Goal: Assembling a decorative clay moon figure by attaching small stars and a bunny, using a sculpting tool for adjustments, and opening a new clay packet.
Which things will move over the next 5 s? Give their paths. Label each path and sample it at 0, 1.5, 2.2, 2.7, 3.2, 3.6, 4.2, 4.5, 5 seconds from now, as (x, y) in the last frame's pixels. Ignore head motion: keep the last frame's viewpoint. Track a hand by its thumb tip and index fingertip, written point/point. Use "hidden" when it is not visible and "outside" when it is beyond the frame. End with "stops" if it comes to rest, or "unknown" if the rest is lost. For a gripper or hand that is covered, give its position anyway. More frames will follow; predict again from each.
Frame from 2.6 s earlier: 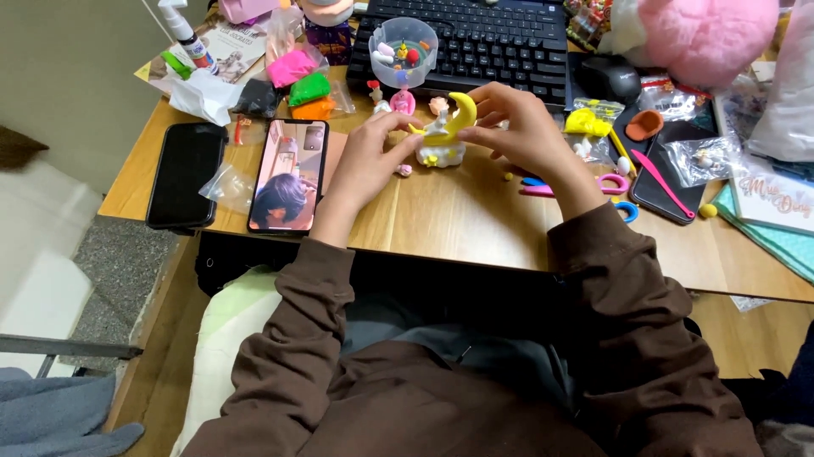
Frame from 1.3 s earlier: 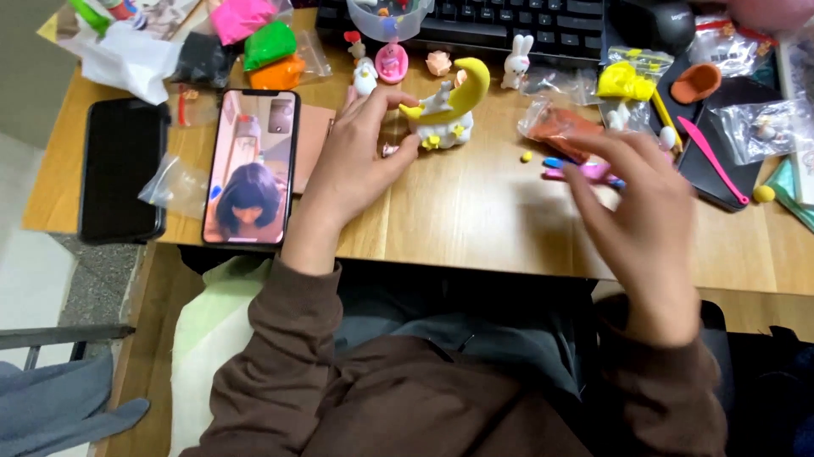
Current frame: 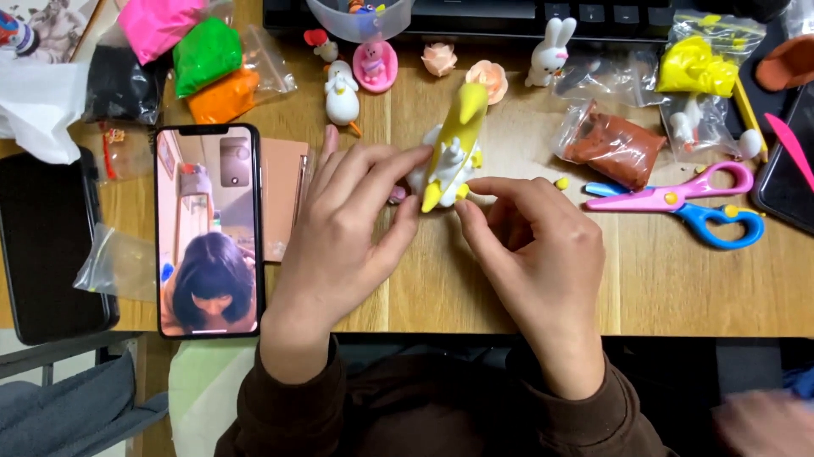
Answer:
yellow clay moon figure with bunny and cloud base: (453, 150) (457, 144) (446, 137) (450, 149) (464, 167) (461, 150) (442, 140) (442, 140) (444, 157)
left hand: (411, 197)/(424, 151) (447, 190)/(410, 103) (424, 170)/(398, 86) (427, 191)/(406, 101) (459, 225)/(432, 116) (456, 199)/(425, 83) (439, 194)/(403, 79) (443, 195)/(404, 77) (451, 221)/(380, 79)
right hand: (461, 204)/(468, 191) (537, 235)/(518, 225) (473, 217)/(457, 168) (515, 221)/(514, 178) (583, 253)/(581, 223) (571, 258)/(569, 227) (439, 252)/(469, 175) (431, 251)/(469, 172) (728, 348)/(687, 309)

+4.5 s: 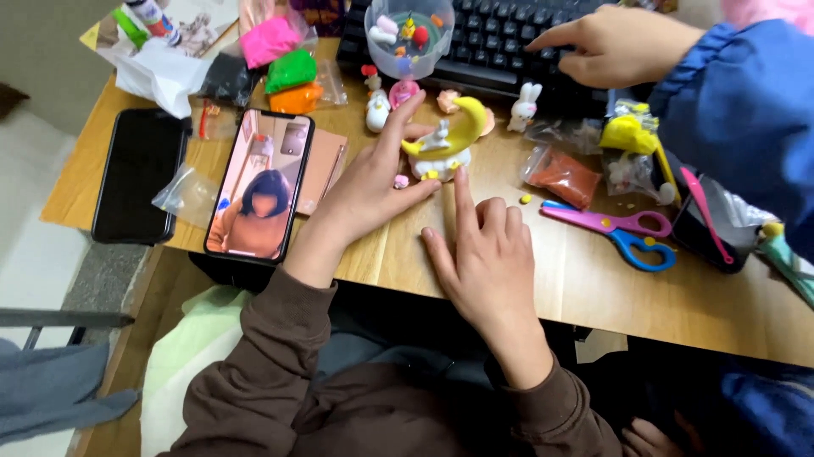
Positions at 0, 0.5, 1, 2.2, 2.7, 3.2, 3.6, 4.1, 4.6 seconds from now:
clear plastic tub of small clay pieces: (408, 36) (408, 36) (408, 36) (84, 27) (128, 113) (122, 134) (131, 116) stops
left hand: (440, 185)/(426, 96) (443, 199)/(411, 88) (416, 158)/(393, 84) (86, 95)/(76, 81) (116, 159)/(110, 153) (110, 178)/(102, 151) (176, 211)/(167, 202) (468, 150)/(445, 58) (458, 157)/(464, 88)
right hand: (425, 231)/(461, 171) (628, 304)/(602, 277) (639, 290)/(610, 268) unknown

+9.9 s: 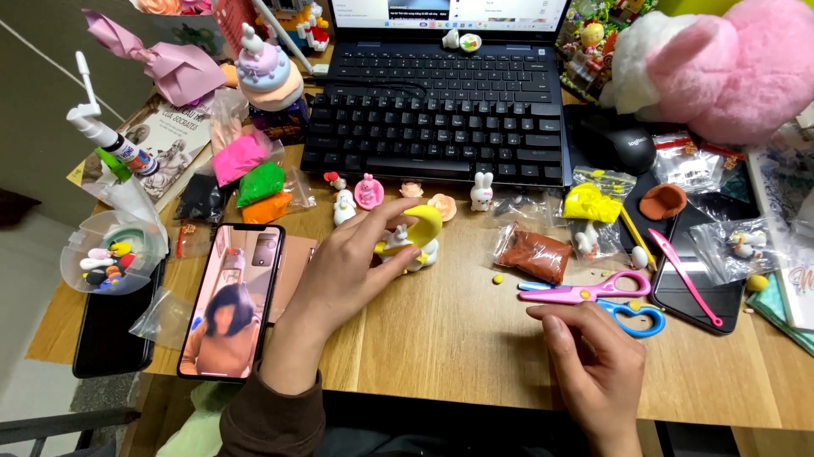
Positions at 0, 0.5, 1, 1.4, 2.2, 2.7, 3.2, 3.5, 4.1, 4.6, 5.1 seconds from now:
left hand: (415, 255)/(418, 201) (416, 255)/(418, 202) (422, 254)/(420, 201) (424, 257)/(419, 200) (399, 282)/(393, 202) (401, 283)/(396, 206) (396, 284)/(396, 210) (394, 280)/(397, 215) (395, 279)/(397, 217) (402, 289)/(382, 217) (449, 374)/(418, 307)
right hand: (551, 316)/(533, 316) (549, 316)/(531, 317) (550, 316)/(532, 317) (543, 316)/(526, 315) (425, 266)/(463, 262) (428, 272)/(464, 263) (435, 277)/(454, 271) (414, 295)/(406, 268) (409, 296)/(404, 268) (455, 314)/(455, 303) (613, 168)/(640, 177)

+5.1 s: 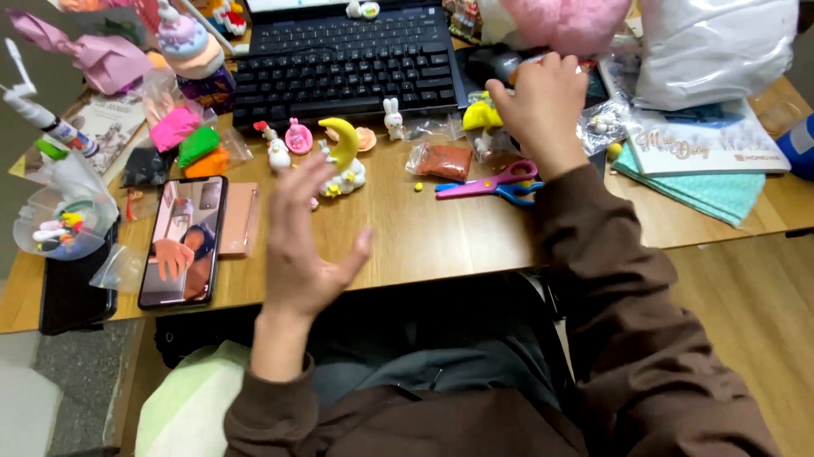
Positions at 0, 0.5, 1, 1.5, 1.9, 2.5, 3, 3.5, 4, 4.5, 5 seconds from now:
packet of yellow clay: (481, 114) (481, 114) (481, 114) (481, 114) (485, 123) (408, 326) (426, 363) (400, 359) (400, 356) (398, 360) (419, 357)
left hand: (372, 224)/(333, 167) (408, 248)/(405, 222) (417, 280)/(418, 267) (418, 315)/(421, 308) (408, 322)/(410, 315) (420, 370)/(376, 286) (425, 387)/(407, 327) (399, 388)/(394, 378) (406, 392)/(403, 412) (408, 379)/(398, 410) (407, 374)/(396, 411)
right hand: (494, 81)/(519, 86) (491, 95)/(512, 95) (489, 104)/(527, 101) (482, 101)/(532, 101) (504, 106)/(512, 114) (421, 293)/(452, 281) (473, 328)/(468, 324) (439, 349)/(437, 347) (408, 387)/(415, 380) (420, 370)/(428, 376) (430, 369)/(435, 376)

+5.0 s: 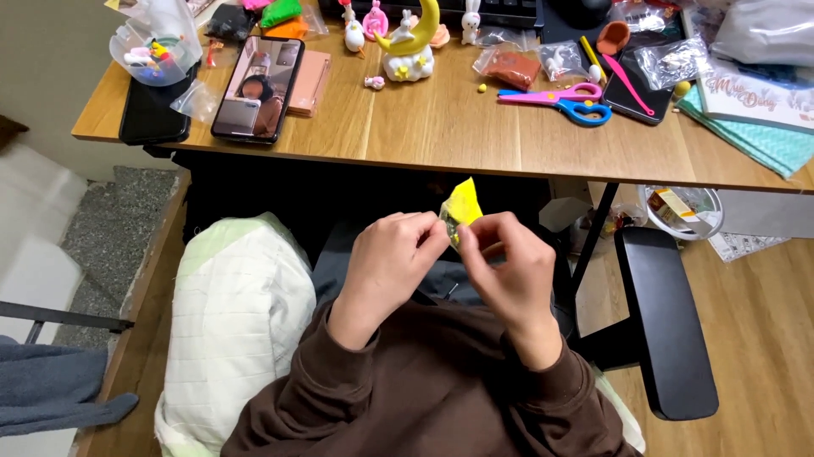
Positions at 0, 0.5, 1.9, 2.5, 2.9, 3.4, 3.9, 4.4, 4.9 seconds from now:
packet of yellow clay: (460, 208) (459, 202) (409, 284) (465, 205) (465, 226) (460, 247) (457, 255) (457, 261) (452, 261)
left hand: (445, 223)/(426, 258) (447, 222)/(441, 216) (395, 227)/(403, 208) (470, 216)/(494, 184) (470, 258)/(492, 182) (479, 268)/(478, 199) (477, 275)/(479, 212) (477, 285)/(477, 219) (470, 287)/(474, 221)
right hand: (465, 227)/(469, 233) (458, 230)/(464, 231) (405, 292)/(410, 278) (484, 235)/(517, 196) (490, 224)/(487, 211) (496, 226)/(480, 223) (481, 249)/(483, 248) (478, 274)/(478, 273) (485, 283)/(458, 254)

